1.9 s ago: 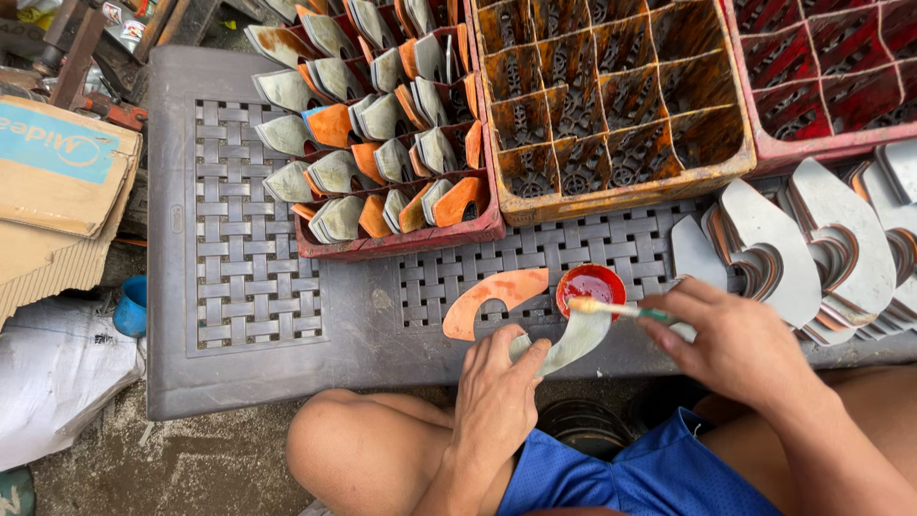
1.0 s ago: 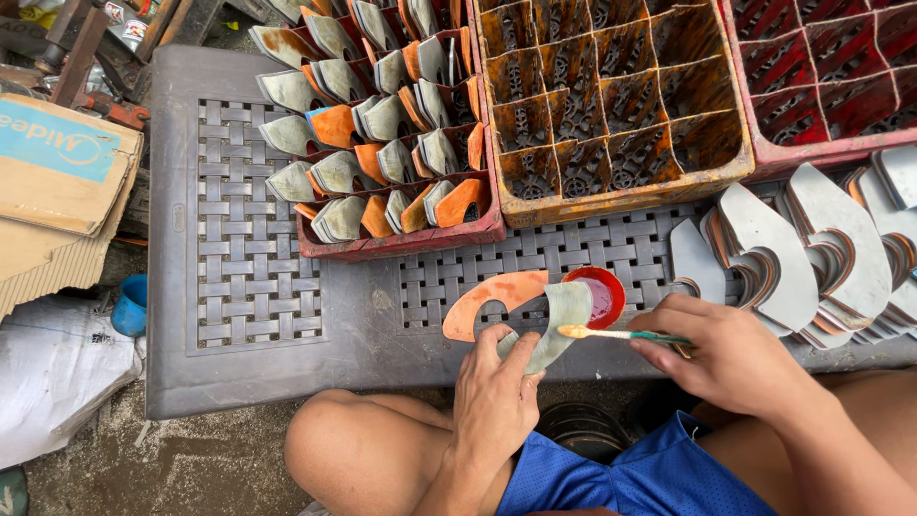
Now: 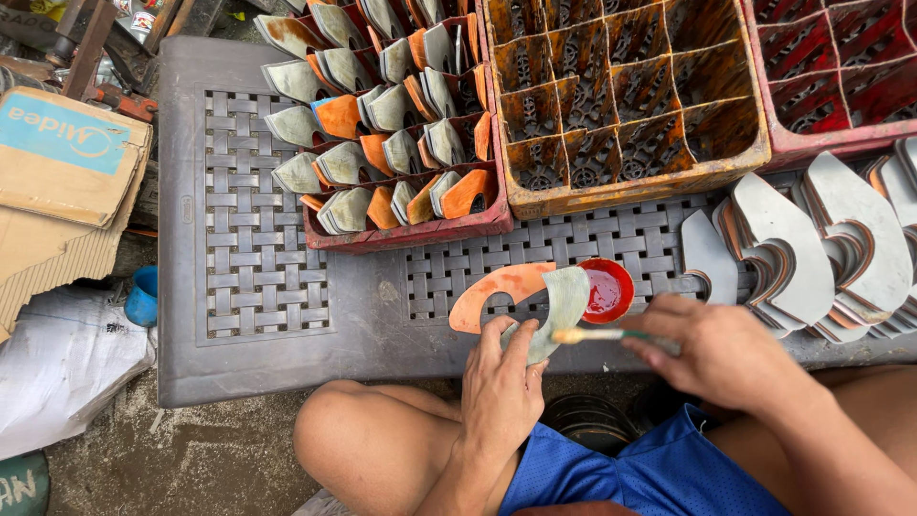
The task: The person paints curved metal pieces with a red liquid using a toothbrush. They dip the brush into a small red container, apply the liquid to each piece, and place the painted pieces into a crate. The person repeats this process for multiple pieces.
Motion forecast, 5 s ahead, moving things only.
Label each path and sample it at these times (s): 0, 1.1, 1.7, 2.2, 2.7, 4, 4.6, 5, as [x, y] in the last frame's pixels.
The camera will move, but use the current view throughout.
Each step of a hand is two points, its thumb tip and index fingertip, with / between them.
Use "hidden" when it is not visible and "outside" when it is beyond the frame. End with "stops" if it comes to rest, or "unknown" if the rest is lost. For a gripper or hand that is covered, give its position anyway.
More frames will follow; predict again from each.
toothbrush with green and white handle: [613, 334] [657, 286] [608, 322] [681, 252] [574, 474] outside outside outside
grey-green curved metal piece: [563, 310] [571, 325] [558, 320] [552, 311] [551, 343] outside outside outside
left hand: [539, 368]/[529, 323] [536, 378]/[537, 336] [537, 372]/[530, 332] [540, 367]/[524, 328] [545, 364]/[563, 356] unknown
right hand: [630, 358]/[619, 332] [672, 307]/[681, 286] [626, 336]/[634, 316] [667, 294]/[710, 244] [603, 440]/[546, 414] outside outside outside

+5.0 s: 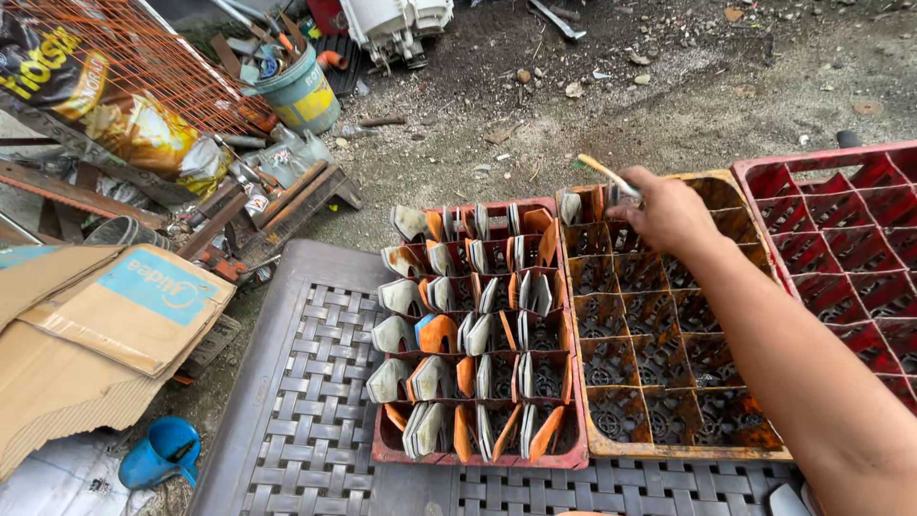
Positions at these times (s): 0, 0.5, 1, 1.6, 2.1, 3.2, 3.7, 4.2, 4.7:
toothbrush with green and white handle: [613, 178] [610, 174] [767, 193] outside outside outside outside outside outside
orange curved metal piece: [585, 513] [585, 513] [554, 499] outside outside outside outside outside outside
left hand: [573, 504]/[552, 480] [566, 491]/[546, 470] outside outside outside outside outside outside outside
right hand: [616, 212]/[623, 181] [607, 219]/[620, 177] [717, 225]/[741, 193] outside outside outside outside outside outside

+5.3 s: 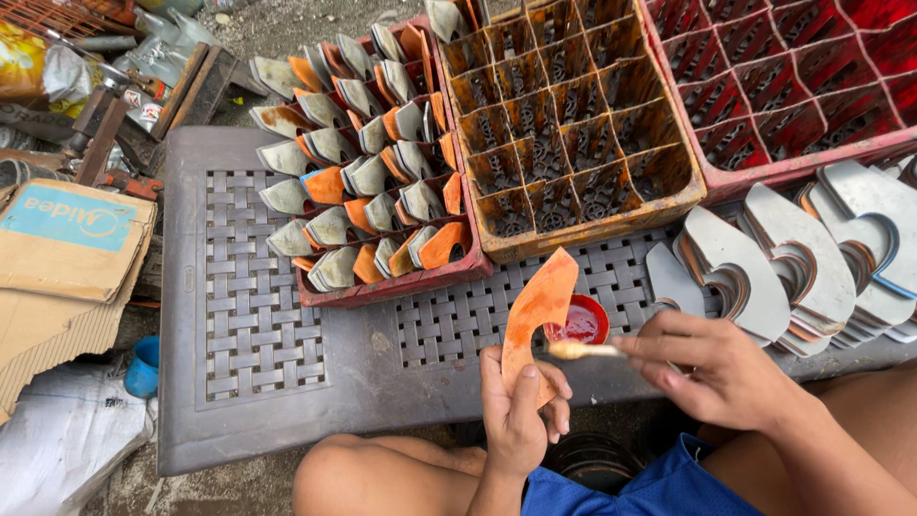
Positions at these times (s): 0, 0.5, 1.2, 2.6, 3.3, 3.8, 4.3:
toothbrush with green and white handle: [602, 350] [633, 288] [563, 379] [567, 326] [579, 330] [649, 299] [618, 291]
orange curved metal piece: [532, 311] [544, 319] [543, 330] [530, 326] [526, 324] [555, 331] [559, 333]
left hand: [524, 366]/[526, 365] [535, 373]/[536, 368] [469, 411]/[532, 370] [481, 392]/[525, 371] [481, 382]/[523, 369] [549, 396]/[519, 361] [550, 387]/[523, 365]
right hand: [650, 368]/[617, 343] [651, 318]/[642, 286] [618, 395]/[577, 364] [609, 347]/[593, 306] [633, 345]/[610, 310] [702, 329]/[675, 291] [663, 329]/[637, 303]

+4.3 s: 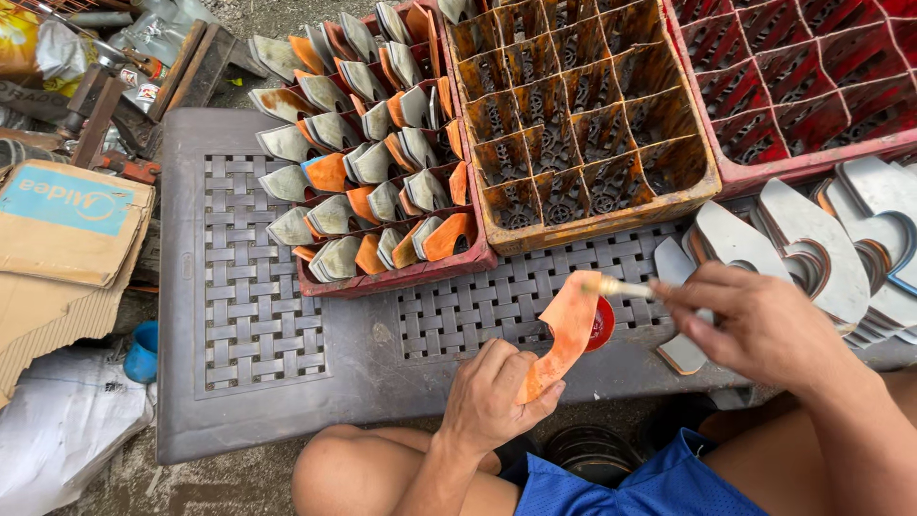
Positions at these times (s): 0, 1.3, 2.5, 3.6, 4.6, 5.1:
toothbrush with green and white handle: [630, 290] [600, 316] [603, 331] [576, 354] [699, 282] [631, 336]
orange curved metal piece: [569, 333] [564, 334] [553, 338] [540, 332] [557, 344] [576, 345]
left hand: [559, 388]/[531, 365] [558, 386]/[535, 363] [560, 400]/[522, 365] [527, 371]/[477, 317] [531, 386]/[503, 323] [576, 411]/[499, 315]
right hand: [678, 329]/[650, 301] [629, 347]/[616, 315] [637, 368]/[614, 340] [621, 384]/[595, 354] [661, 366]/[698, 269] [601, 392]/[605, 300]

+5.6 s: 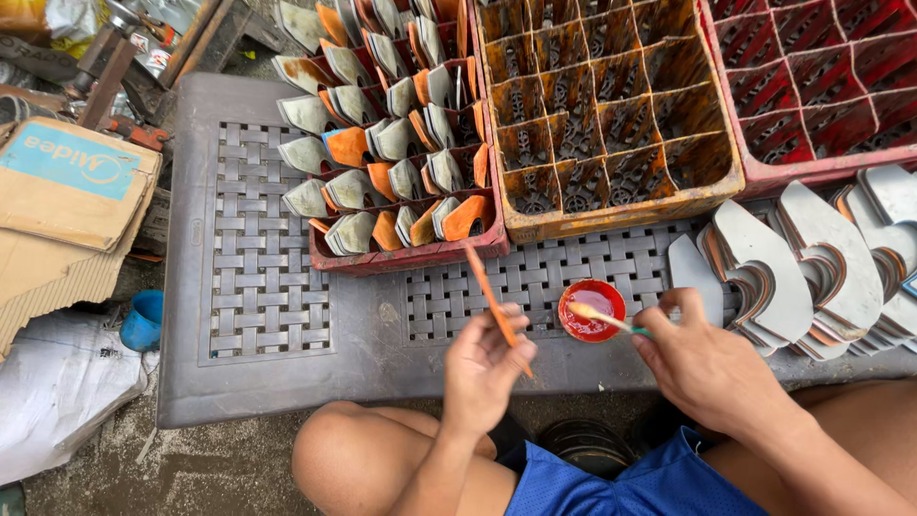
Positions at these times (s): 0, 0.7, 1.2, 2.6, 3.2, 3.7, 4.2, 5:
toothbrush with green and white handle: [613, 321] [620, 329] [619, 345] [609, 347] [620, 322] [614, 302] [622, 302] [624, 286]
orange curved metal piece: [496, 308] [498, 314] [493, 308] [560, 373] [549, 366] [566, 370] [569, 332] [587, 347]
left hand: [533, 350]/[517, 314] [531, 353]/[516, 316] [523, 340]/[511, 311] [557, 414]/[582, 374] [560, 416]/[574, 372] [579, 429]/[592, 384] [545, 377]/[542, 334] [535, 373]/[551, 344]
right hand: [639, 342]/[652, 322] [638, 341]/[646, 326] [646, 364]/[654, 362] [636, 348]/[623, 324] [634, 337]/[628, 309] [633, 329]/[628, 303] [660, 329]/[651, 305] [655, 312]/[653, 294]

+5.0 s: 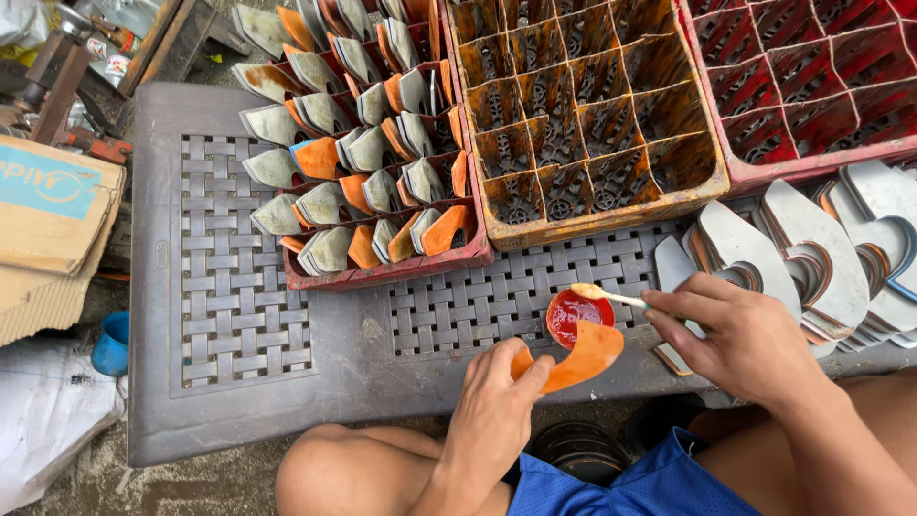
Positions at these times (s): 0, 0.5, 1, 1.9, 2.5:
toothbrush with green and white handle: [620, 298] [599, 345] [628, 291] [661, 278] [687, 286]
orange curved metal piece: [582, 361] [552, 336] [542, 331] [540, 333] [527, 361]
left hand: [528, 389]/[544, 358] [518, 383]/[520, 339] [511, 382]/[511, 338] [511, 383]/[508, 339] [520, 401]/[551, 368]
right hand: [653, 326]/[650, 306] [638, 358]/[631, 334] [642, 325]/[640, 305] [656, 311]/[662, 284] [695, 316]/[684, 302]

